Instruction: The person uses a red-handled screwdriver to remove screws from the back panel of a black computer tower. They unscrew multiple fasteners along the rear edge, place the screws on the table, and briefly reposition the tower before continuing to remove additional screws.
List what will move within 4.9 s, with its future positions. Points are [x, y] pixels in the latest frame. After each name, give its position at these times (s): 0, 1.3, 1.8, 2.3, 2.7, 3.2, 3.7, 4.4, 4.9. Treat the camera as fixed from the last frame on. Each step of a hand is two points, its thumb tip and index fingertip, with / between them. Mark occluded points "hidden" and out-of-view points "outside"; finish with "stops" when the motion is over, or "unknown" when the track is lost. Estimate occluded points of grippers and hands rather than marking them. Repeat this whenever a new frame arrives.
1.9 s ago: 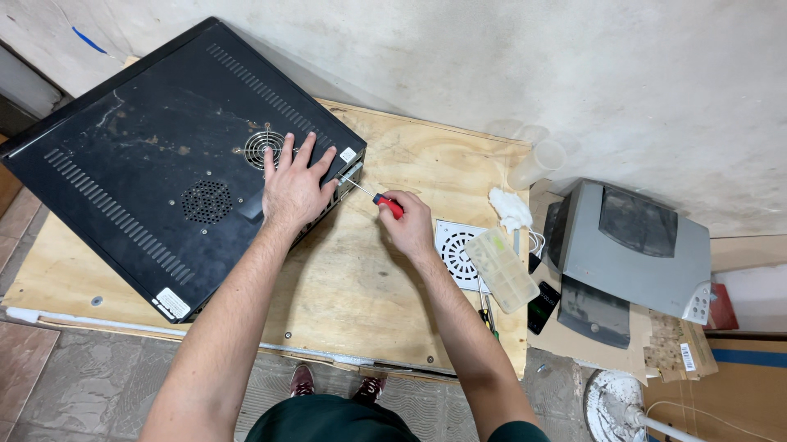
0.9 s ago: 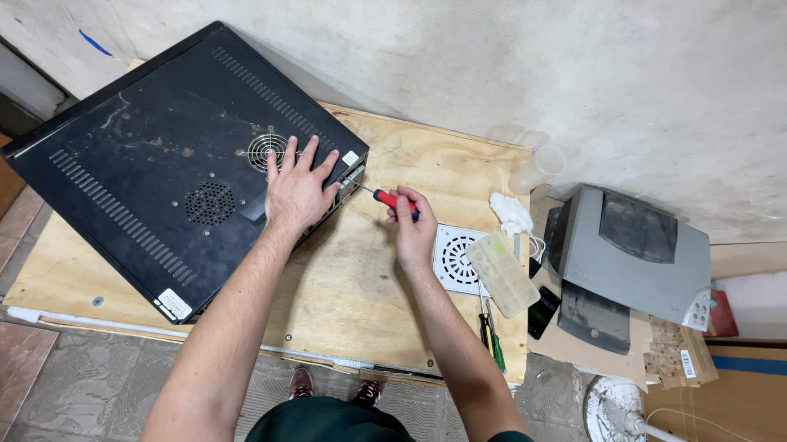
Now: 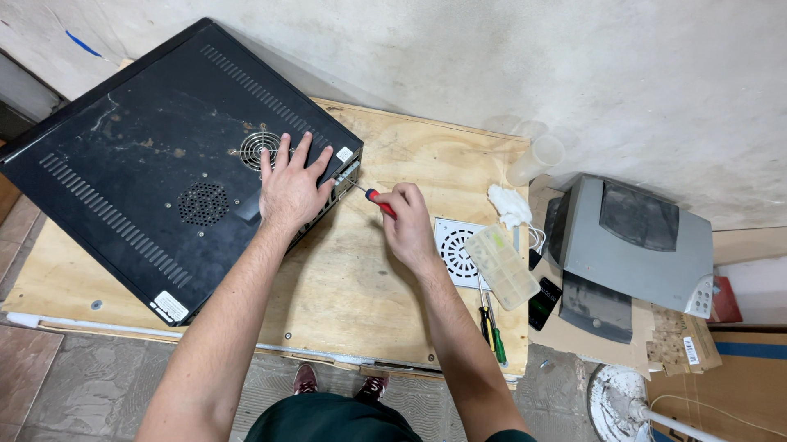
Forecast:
red-handled screwdriver: [375, 198] [351, 180] [348, 177] [348, 175] [360, 173] [361, 168] [359, 169] [360, 163] [362, 163]
right hand: [384, 206]/[377, 198] [337, 179]/[351, 179] [337, 179]/[349, 177] [339, 179]/[350, 174] [338, 174]/[346, 171] [336, 178]/[348, 175] [339, 181]/[347, 176] [338, 177]/[348, 170] [343, 176]/[350, 172]

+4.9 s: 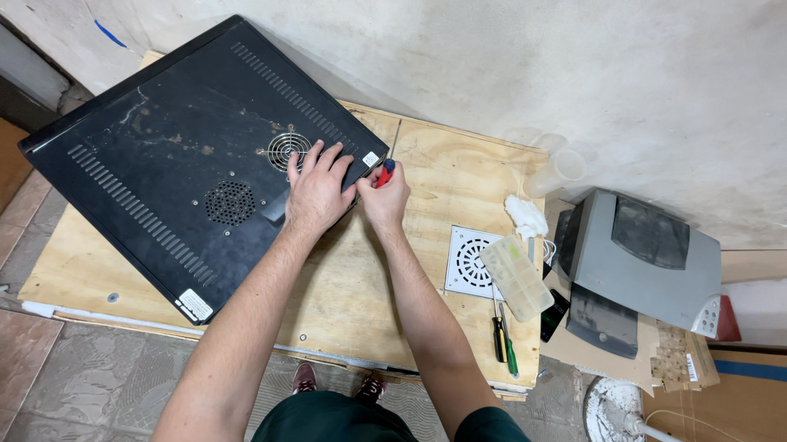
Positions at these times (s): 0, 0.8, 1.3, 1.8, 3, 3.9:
red-handled screwdriver: [389, 167] [452, 250] [540, 344] [538, 352] [422, 231] [400, 231]
green-handled screwdriver: [509, 343] [509, 343] [509, 343] [520, 340] [387, 221] [354, 221]
right hand: [369, 179]/[376, 176] [442, 253]/[449, 258] [534, 348]/[539, 353] [530, 368]/[537, 359] [398, 244]/[410, 246] [383, 245]/[391, 240]

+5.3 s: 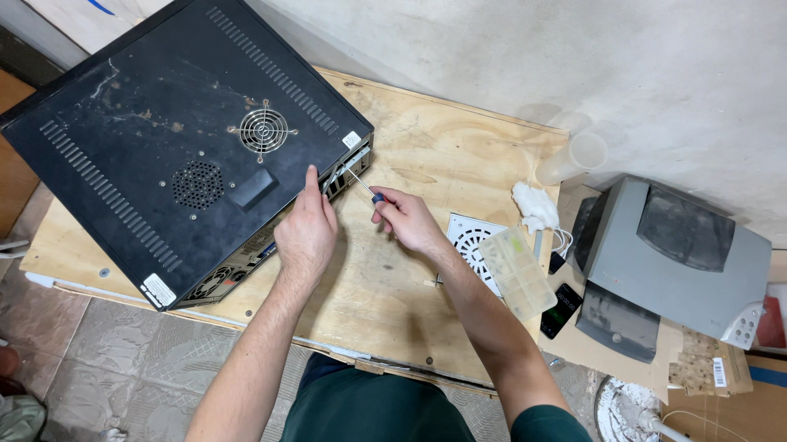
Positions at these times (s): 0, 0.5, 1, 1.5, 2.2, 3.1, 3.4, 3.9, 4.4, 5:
red-handled screwdriver: [376, 198] [377, 198] [377, 197] [388, 198] [385, 194] [389, 187] [389, 187] [393, 189] [359, 148] [383, 152]
left hand: [323, 200]/[316, 169] [323, 204]/[315, 171] [325, 199]/[315, 172] [327, 196]/[320, 172] [328, 189]/[319, 170] [327, 200]/[319, 172] [325, 197]/[321, 174] [324, 198]/[319, 175] [323, 182]/[318, 165] [315, 181]/[310, 169]
right hand: [377, 205]/[368, 194] [379, 205]/[369, 191] [380, 203]/[368, 187] [386, 193]/[374, 187] [379, 201]/[375, 178] [381, 194]/[385, 171] [385, 194]/[382, 180] [385, 195]/[385, 185] [361, 161]/[355, 142] [371, 152]/[376, 139]

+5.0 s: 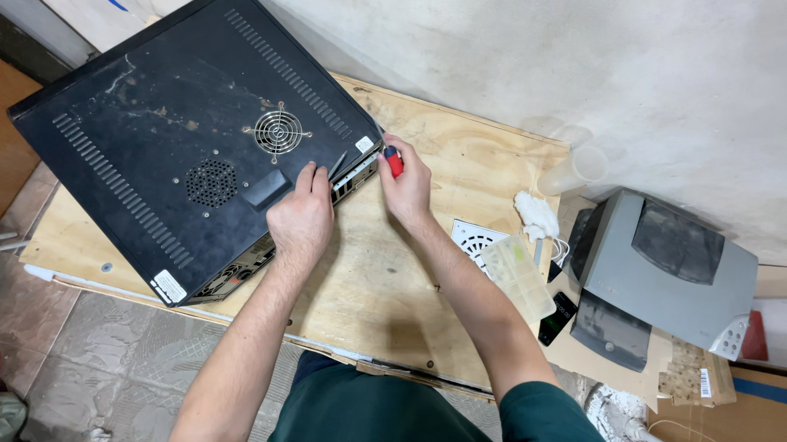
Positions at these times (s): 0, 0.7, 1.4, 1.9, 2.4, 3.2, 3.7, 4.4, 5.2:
red-handled screwdriver: [391, 156] [368, 147] [371, 148] [372, 147] [372, 147] [399, 187] [394, 192] stops
left hand: [324, 182]/[321, 170] [335, 183]/[309, 153] [333, 194]/[334, 173] [338, 205]/[341, 180] [335, 209]/[337, 181] [333, 201]/[339, 177] stops
right hand: [380, 156]/[385, 142] [360, 157]/[360, 127] [365, 158]/[363, 125] [365, 156]/[363, 123] [364, 157]/[364, 124] [393, 190]/[391, 185] [390, 197]/[382, 177] stops

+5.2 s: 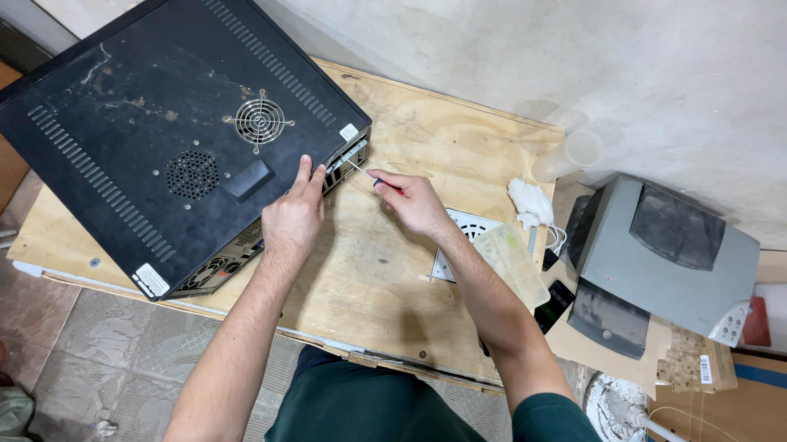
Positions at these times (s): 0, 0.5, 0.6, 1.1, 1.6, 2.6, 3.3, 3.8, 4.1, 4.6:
right hand: [379, 189]/[370, 174] [381, 177]/[371, 168] [380, 181]/[371, 168] [376, 190]/[366, 172] [377, 188]/[367, 169] [379, 186]/[372, 167] [381, 184]/[374, 168] [376, 189]/[380, 163] [389, 177]/[381, 188] [386, 184]/[392, 167]

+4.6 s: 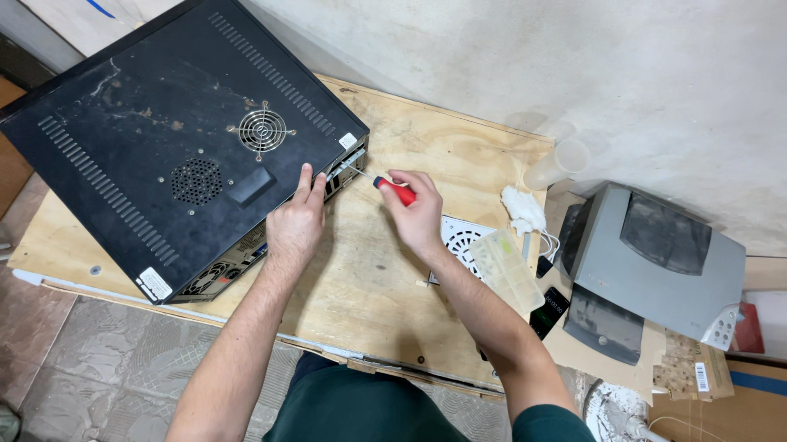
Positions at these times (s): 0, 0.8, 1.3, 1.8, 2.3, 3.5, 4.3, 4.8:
red-handled screwdriver: [384, 184] [382, 183] [382, 182] [384, 181] [368, 210] [348, 281] [340, 300] [342, 301]
green-handled screwdriver: hidden hidden hidden hidden [321, 229] [359, 248] [356, 266] [357, 266]
left hand: [317, 200]/[323, 176] [318, 200]/[324, 175] [321, 200]/[327, 175] [320, 215]/[325, 192] [317, 245]/[321, 231] [363, 258]/[359, 269] [355, 272]/[347, 281] [355, 271]/[347, 282]
right hand: [384, 189]/[390, 172] [385, 183]/[387, 189] [387, 188]/[387, 177] [375, 186]/[386, 182] [362, 216]/[371, 209] [420, 306]/[422, 297] [455, 305]/[456, 299] [450, 306]/[454, 303]

